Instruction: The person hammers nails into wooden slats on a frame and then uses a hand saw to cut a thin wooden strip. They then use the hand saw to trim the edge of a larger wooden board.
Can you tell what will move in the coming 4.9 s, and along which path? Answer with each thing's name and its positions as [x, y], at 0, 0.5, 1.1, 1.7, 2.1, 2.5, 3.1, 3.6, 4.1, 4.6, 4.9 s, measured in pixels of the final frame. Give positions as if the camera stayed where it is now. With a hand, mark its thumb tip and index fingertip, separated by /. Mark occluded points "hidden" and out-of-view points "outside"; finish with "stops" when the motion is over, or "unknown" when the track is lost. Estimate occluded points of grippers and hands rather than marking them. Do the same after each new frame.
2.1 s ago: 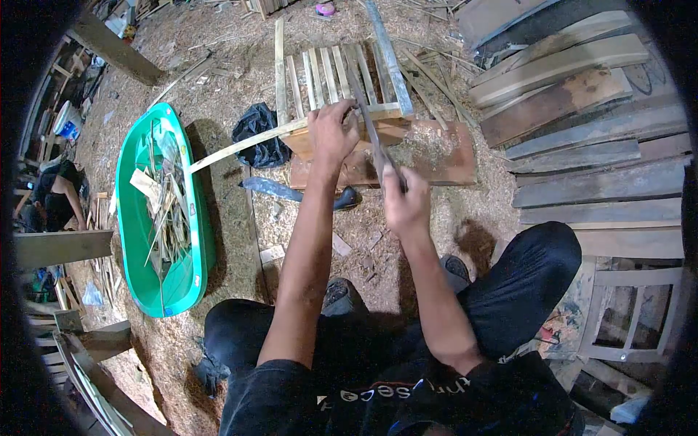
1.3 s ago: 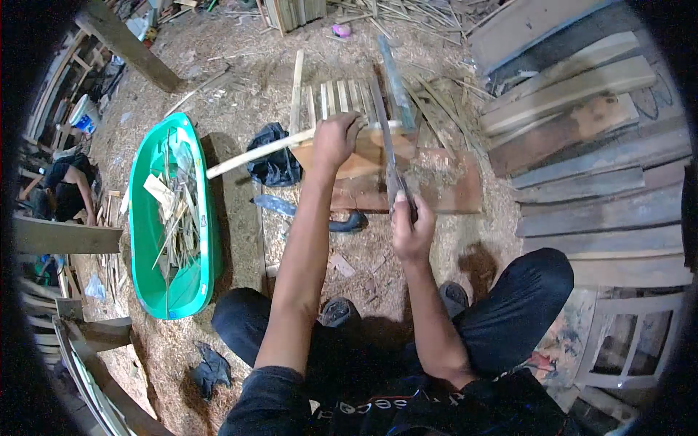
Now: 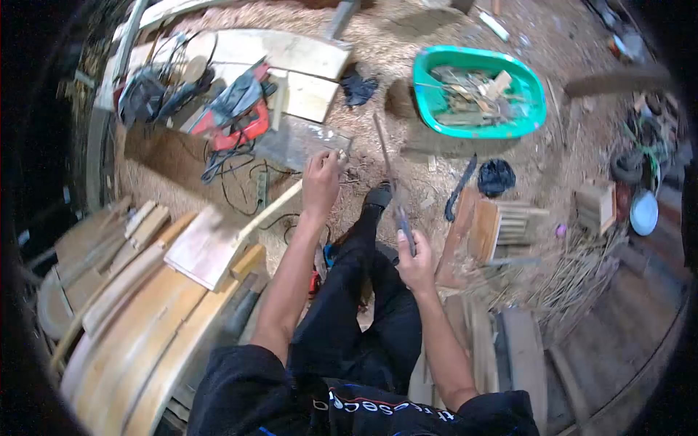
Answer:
hand saw: [390, 180] [344, 156] [344, 162] [350, 170] [345, 163] [349, 171] [349, 169] [348, 169] [337, 156] [341, 159] [345, 162]
thin long wooden strip: [291, 193] [277, 179] stops
left hand: [338, 165]/[337, 154] [326, 149]/[322, 138] stops
right hand: [401, 234]/[401, 245] [359, 191]/[368, 201] [364, 195]/[370, 203] [370, 202]/[377, 213] [369, 199]/[376, 211] [369, 202]/[375, 215] [369, 202]/[375, 214] [366, 202]/[374, 213] [358, 186]/[364, 197] [361, 191]/[368, 201] [366, 194]/[373, 207]

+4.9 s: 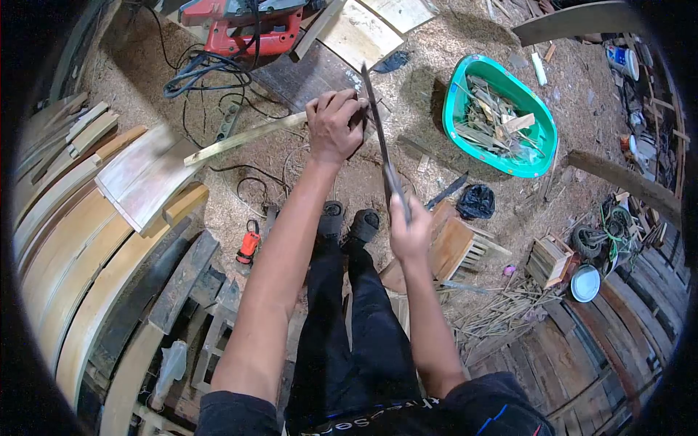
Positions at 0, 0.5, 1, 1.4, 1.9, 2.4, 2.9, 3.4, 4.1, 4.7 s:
hand saw: [383, 142] [377, 124] [384, 146] [374, 109] [384, 149] [375, 112] [385, 155] [376, 118] [382, 147] [393, 151]
right hand: [396, 195]/[396, 212] [388, 176]/[389, 194] [396, 202]/[395, 217] [389, 167]/[388, 182] [395, 202]/[393, 218] [388, 164]/[389, 182] [396, 200]/[396, 215] [390, 171]/[390, 181] [392, 207]/[391, 223] [403, 207]/[401, 218]

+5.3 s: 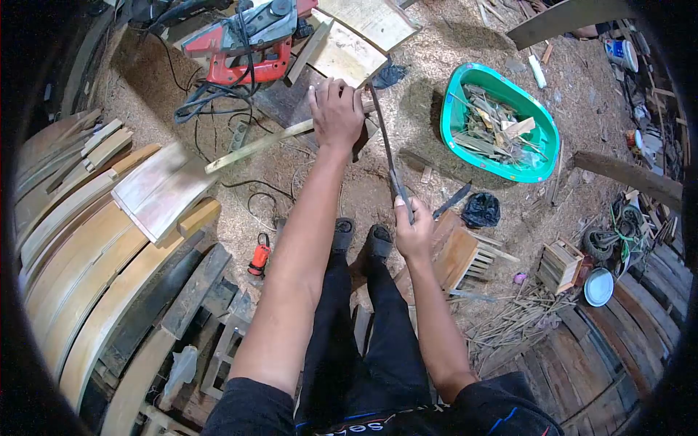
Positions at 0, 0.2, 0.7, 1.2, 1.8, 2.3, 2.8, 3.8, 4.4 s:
hand saw: [388, 152] [386, 131] [386, 88] [390, 93] [390, 95] [392, 88] [386, 80] [377, 57] [384, 71]
thin long wooden strip: [288, 132] [284, 109] [282, 95] [282, 91] stops
left hand: [357, 93]/[352, 91] [353, 74]/[347, 72] [363, 64]/[359, 56] [358, 64]/[356, 60] stops
right hand: [398, 200]/[400, 213] [397, 181]/[399, 196] [406, 134]/[406, 151] [411, 135]/[413, 153] [412, 137]/[414, 157] [413, 128]/[417, 146] [409, 122]/[412, 139] [399, 94]/[402, 111] [408, 110]/[410, 128]

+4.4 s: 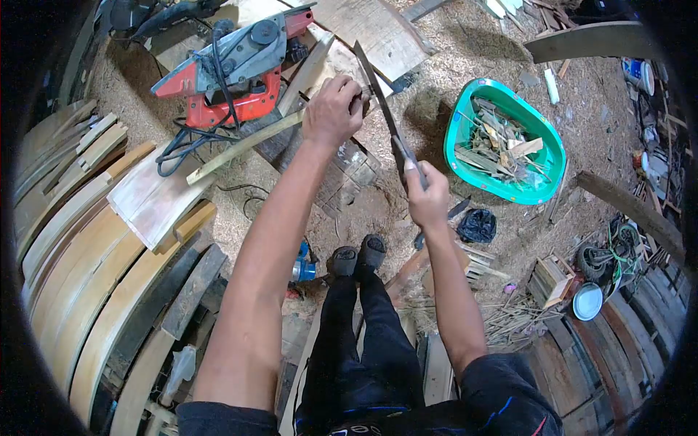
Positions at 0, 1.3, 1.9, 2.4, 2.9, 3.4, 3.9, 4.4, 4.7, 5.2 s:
hand saw: [387, 113] [388, 122] [403, 130] [420, 83] [402, 77] [411, 94] [415, 95] [405, 82] [400, 73] [391, 54]
thin long wooden strip: [275, 129] [273, 127] [281, 129] [298, 103] stops
left hand: [358, 103]/[356, 96] [358, 100]/[355, 96] [363, 93]/[353, 85] [381, 67]/[370, 58] [379, 71]/[372, 59] [376, 69]/[373, 60] [371, 73]/[370, 60] stops
right hand: [409, 165]/[409, 182] [408, 177]/[408, 194] [429, 190]/[428, 197] [442, 146]/[434, 161] [432, 137]/[431, 156] [443, 152]/[443, 168] [448, 149]/[449, 168] [437, 139]/[437, 158] [428, 124]/[427, 143] [424, 103]/[423, 122]

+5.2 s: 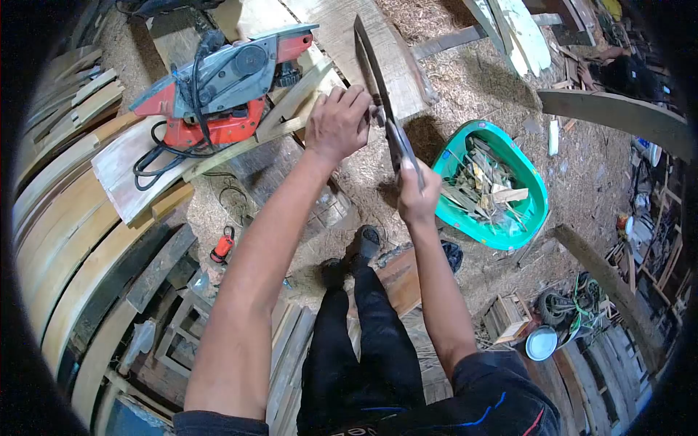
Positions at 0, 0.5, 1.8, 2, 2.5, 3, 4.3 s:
hand saw: [386, 100] [397, 150] [396, 143] [394, 137] [387, 106] [397, 150] [440, 112]
left hand: [363, 116]/[365, 102] [364, 113]/[363, 103] [367, 105]/[360, 97] [366, 107]/[362, 98] [366, 108]/[363, 100] [363, 109]/[362, 97] [371, 101]/[358, 93]
right hand: [405, 163]/[400, 181] [412, 214]/[407, 227] [414, 210]/[410, 225] [408, 202]/[405, 216] [406, 169]/[405, 188] [414, 204]/[410, 217] [418, 165]/[418, 179]

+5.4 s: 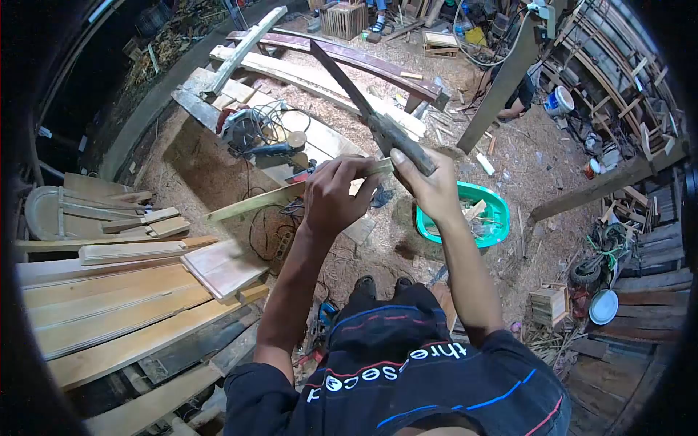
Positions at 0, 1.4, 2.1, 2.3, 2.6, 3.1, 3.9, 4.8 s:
hand saw: [369, 110] [379, 119] [376, 113] [384, 115] [363, 138] [369, 141] [402, 137] [390, 169]
thin long wooden strip: [299, 190] [308, 193] [311, 211] [323, 226] [333, 221] [330, 219] [337, 231] [338, 258]
left hand: [377, 177]/[369, 165] [391, 184]/[385, 176] [360, 189]/[345, 200] [371, 197]/[356, 215] [370, 205]/[356, 218] [368, 202]/[357, 217] [376, 204]/[370, 199] [389, 229]/[391, 227]
right hand: [394, 156]/[394, 161] [416, 165]/[414, 158] [399, 161]/[411, 153] [408, 163]/[415, 155] [409, 166]/[406, 172] [418, 169]/[413, 179] [416, 189]/[418, 182] [406, 217]/[418, 206]

